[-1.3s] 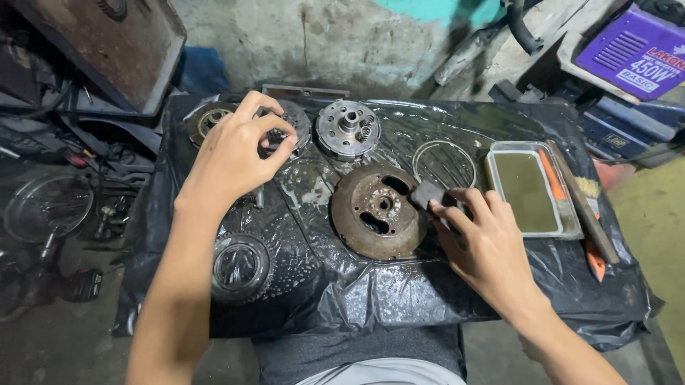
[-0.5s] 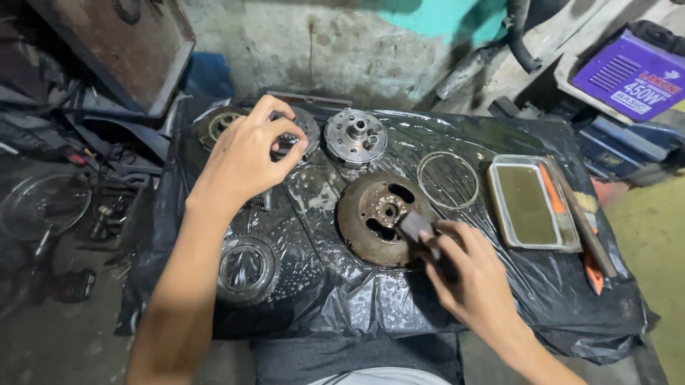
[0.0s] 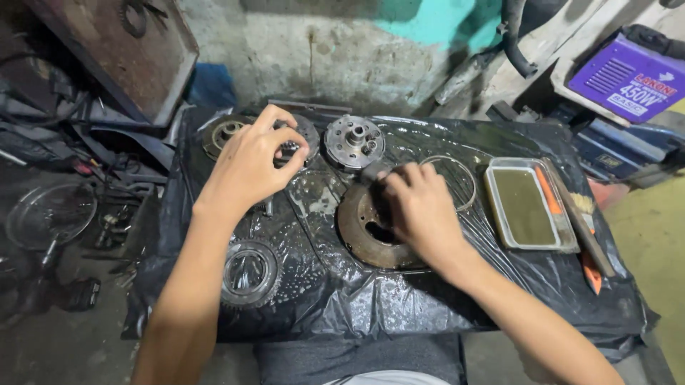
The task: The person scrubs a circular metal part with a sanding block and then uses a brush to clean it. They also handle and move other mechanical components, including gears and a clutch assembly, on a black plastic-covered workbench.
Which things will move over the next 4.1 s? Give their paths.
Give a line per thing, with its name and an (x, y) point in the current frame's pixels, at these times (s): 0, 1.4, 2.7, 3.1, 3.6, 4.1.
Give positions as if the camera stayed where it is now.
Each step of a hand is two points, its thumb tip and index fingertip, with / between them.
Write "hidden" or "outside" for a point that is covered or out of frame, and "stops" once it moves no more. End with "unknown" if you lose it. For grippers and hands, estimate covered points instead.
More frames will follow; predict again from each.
dark grey scrubbing block: (377, 176) (403, 240) (409, 233) (409, 186) (364, 224) (400, 194)
right hand: (401, 221)/(388, 182) (419, 268)/(410, 258) (430, 253)/(424, 246) (434, 213)/(427, 189) (385, 234)/(382, 233) (413, 206)/(409, 196)

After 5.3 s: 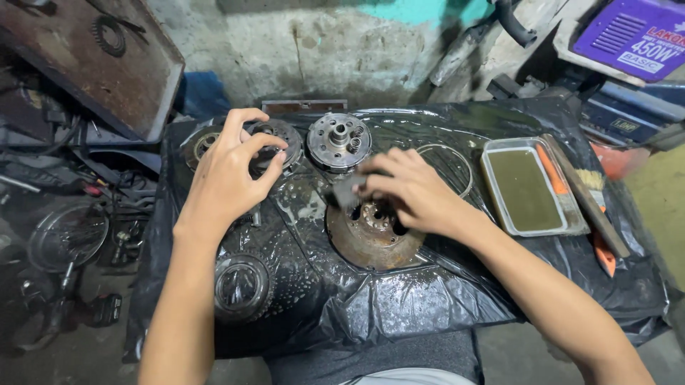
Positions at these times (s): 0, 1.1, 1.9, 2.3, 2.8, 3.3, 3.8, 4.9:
dark grey scrubbing block: (351, 191) (362, 180) (409, 232) (397, 189) (342, 197) (371, 240) (415, 216) (398, 188)
right hand: (378, 194)/(370, 195) (379, 201)/(380, 191) (428, 247)/(411, 241) (412, 205)/(402, 186) (379, 214)/(351, 198) (410, 250)/(382, 241) (451, 231)/(424, 218) (417, 202)/(413, 186)

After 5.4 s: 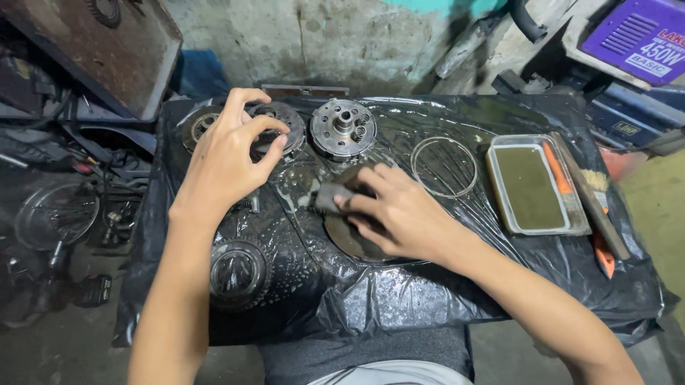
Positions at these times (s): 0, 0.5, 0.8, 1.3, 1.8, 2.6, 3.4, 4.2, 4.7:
dark grey scrubbing block: (334, 199) (377, 233) (423, 204) (382, 166) (410, 190) (453, 227) (469, 240) hidden hidden
thin metal wire ring: (444, 167) (444, 167) (444, 167) (444, 167) (444, 167) (444, 167) (440, 167) (225, 87) (259, 145)
left hand: (279, 144)/(279, 137) (278, 145)/(279, 140) (280, 146)/(280, 140) (279, 145)/(279, 141) (280, 146)/(280, 140) (288, 145)/(287, 142) (280, 136)/(277, 130) (130, 103)/(107, 57) (160, 102)/(140, 62)
right hand: (358, 221)/(343, 202) (410, 248)/(396, 236) (460, 217)/(425, 205) (406, 182)/(387, 156) (447, 284)/(395, 224) (476, 252)/(471, 222) (468, 196)/(472, 154) (265, 66)/(257, 51) (286, 150)/(288, 144)

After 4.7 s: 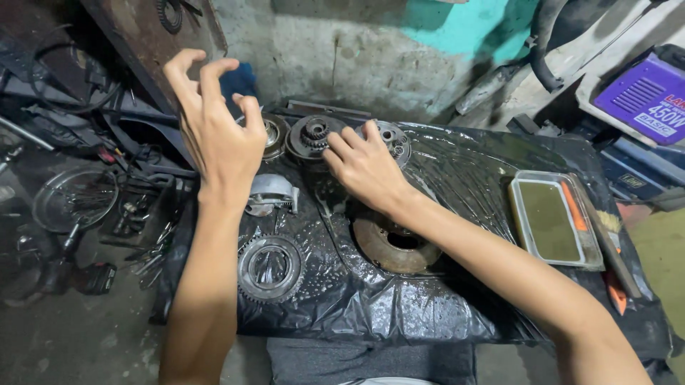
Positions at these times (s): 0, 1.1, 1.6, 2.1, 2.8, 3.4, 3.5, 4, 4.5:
dark grey scrubbing block: hidden (487, 249) (410, 215) (393, 218) (403, 209) (396, 218) (397, 217) (409, 220) (410, 229)
left hand: (239, 101)/(234, 64) (352, 162)/(353, 158) (357, 177)/(345, 178) (354, 178)/(344, 174) (350, 173)/(343, 171) stops
right hand: (333, 158)/(336, 154) (496, 279)/(494, 231) (421, 236)/(414, 215) (408, 231)/(398, 217) (411, 226)/(403, 207) (407, 234)/(399, 217) (407, 233)/(399, 218) (421, 236)/(417, 225) (420, 243)/(419, 233)

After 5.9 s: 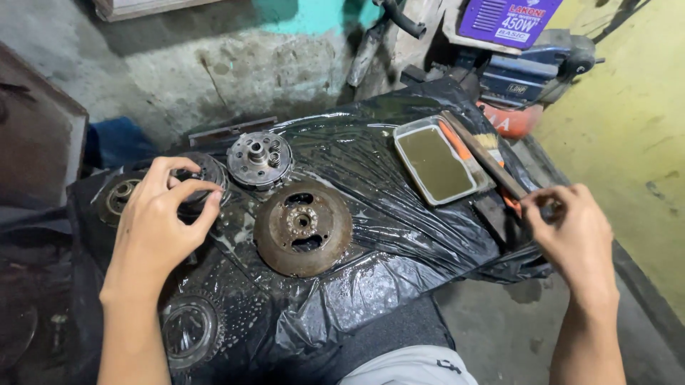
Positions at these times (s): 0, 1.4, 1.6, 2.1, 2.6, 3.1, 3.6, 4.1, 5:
dark grey scrubbing block: (496, 217) (496, 217) (496, 217) (496, 217) (496, 217) (496, 217) (498, 215) (509, 160) (498, 161)
orange paintbrush with blue-tipped handle: (500, 174) (561, 152) (474, 145) (450, 142) (463, 151) (307, 231) (308, 235) (308, 235) (312, 206)
long wooden wire brush: (489, 160) (483, 147) stops
right hand: (528, 206)/(535, 204) (605, 173)/(603, 154) (523, 131)/(518, 120) (457, 127)/(459, 117) (492, 133)/(493, 119) (350, 264)/(329, 252) (488, 228)/(511, 196) (506, 173)/(525, 137) (318, 197)/(304, 182)

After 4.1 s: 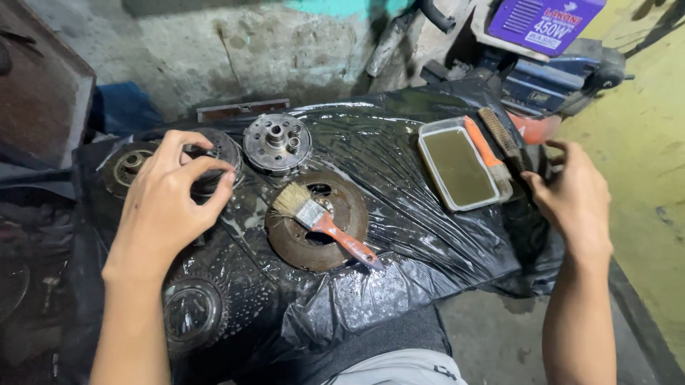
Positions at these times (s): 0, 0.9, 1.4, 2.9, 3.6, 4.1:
orange paintbrush with blue-tipped handle: (325, 225) (338, 195) (358, 158) (376, 166) (377, 180) (381, 177)
left hand: (225, 180)/(223, 174) (231, 184)/(228, 182) (241, 185)/(235, 179) (230, 165)/(228, 148) (228, 168)/(225, 159) (227, 169)/(227, 153)
right hand: (532, 180)/(557, 144) (347, 187)/(335, 169) (372, 128)/(373, 119) (399, 123)/(381, 128) (393, 138)/(377, 146) (399, 134)/(382, 142)

